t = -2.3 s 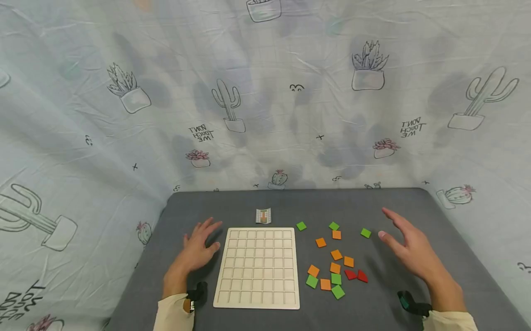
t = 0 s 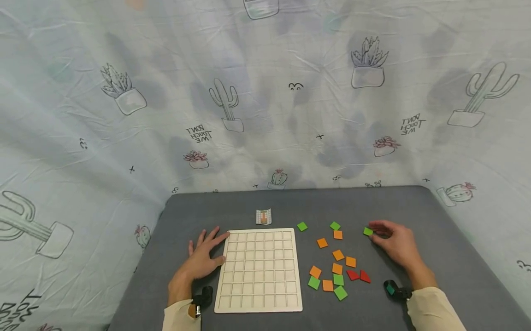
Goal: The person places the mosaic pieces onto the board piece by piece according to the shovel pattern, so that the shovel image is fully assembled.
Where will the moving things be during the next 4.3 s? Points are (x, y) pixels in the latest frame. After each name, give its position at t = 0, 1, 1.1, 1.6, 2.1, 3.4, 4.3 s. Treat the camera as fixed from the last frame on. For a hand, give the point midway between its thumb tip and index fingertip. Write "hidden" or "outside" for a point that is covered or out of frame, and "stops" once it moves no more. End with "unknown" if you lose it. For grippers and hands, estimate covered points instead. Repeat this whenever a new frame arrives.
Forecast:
green square tile: (368, 232) (355, 226) (353, 225) (332, 221) (311, 217) (264, 218) (253, 233)
right hand: (370, 233) (358, 228) (354, 227) (335, 222) (311, 218) (263, 219) (251, 233)

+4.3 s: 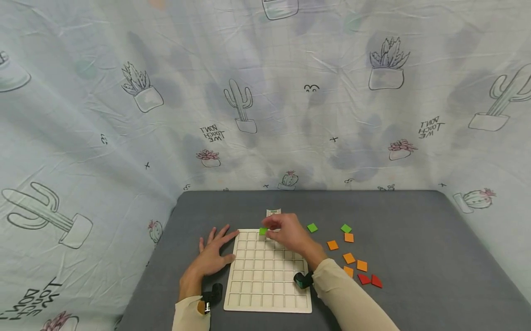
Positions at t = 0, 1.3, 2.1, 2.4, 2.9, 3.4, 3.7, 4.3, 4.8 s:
right hand: (261, 232) (256, 236) (266, 236) (279, 242) (309, 255) (341, 263) (357, 266) (366, 266) (364, 267)

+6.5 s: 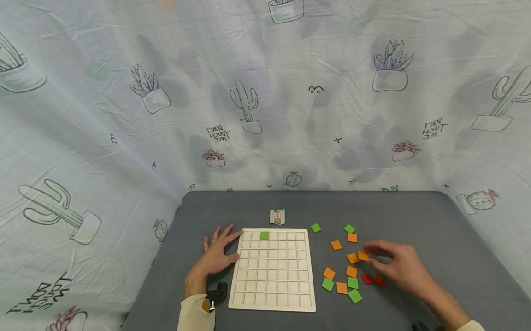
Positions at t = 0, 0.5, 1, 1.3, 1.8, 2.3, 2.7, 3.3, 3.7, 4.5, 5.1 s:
orange square tile: (363, 256) (349, 248) (327, 235) (317, 231) (304, 226) (289, 229) (284, 235) (277, 239) (274, 244) stops
right hand: (365, 258) (350, 250) (328, 238) (319, 232) (304, 227) (289, 230) (283, 235) (275, 240) (272, 244) stops

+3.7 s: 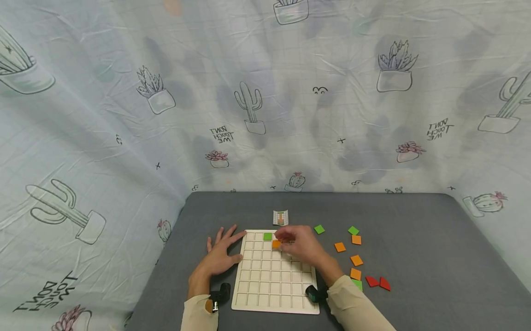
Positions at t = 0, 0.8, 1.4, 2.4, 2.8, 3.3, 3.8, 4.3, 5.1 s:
right hand: (274, 244) (274, 243) (274, 247) (277, 248) (286, 259) (313, 271) (348, 280) (376, 285) (384, 289)

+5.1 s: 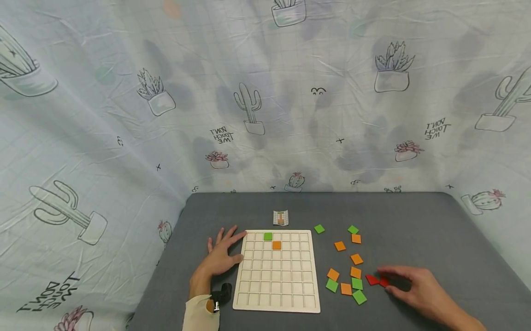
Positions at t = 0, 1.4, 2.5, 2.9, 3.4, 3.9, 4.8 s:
red quarter-circle tile: (384, 282) (384, 285) (368, 280) (351, 278) (324, 273) (300, 277) (288, 295)
right hand: (381, 285) (379, 288) (362, 283) (347, 280) (318, 274) (294, 278) (279, 297)

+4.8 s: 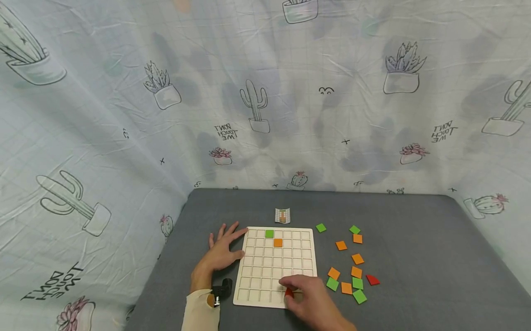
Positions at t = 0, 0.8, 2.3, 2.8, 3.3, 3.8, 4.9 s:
right hand: (280, 294) (284, 296) (281, 298) (293, 295) (328, 288) (360, 277) (356, 260)

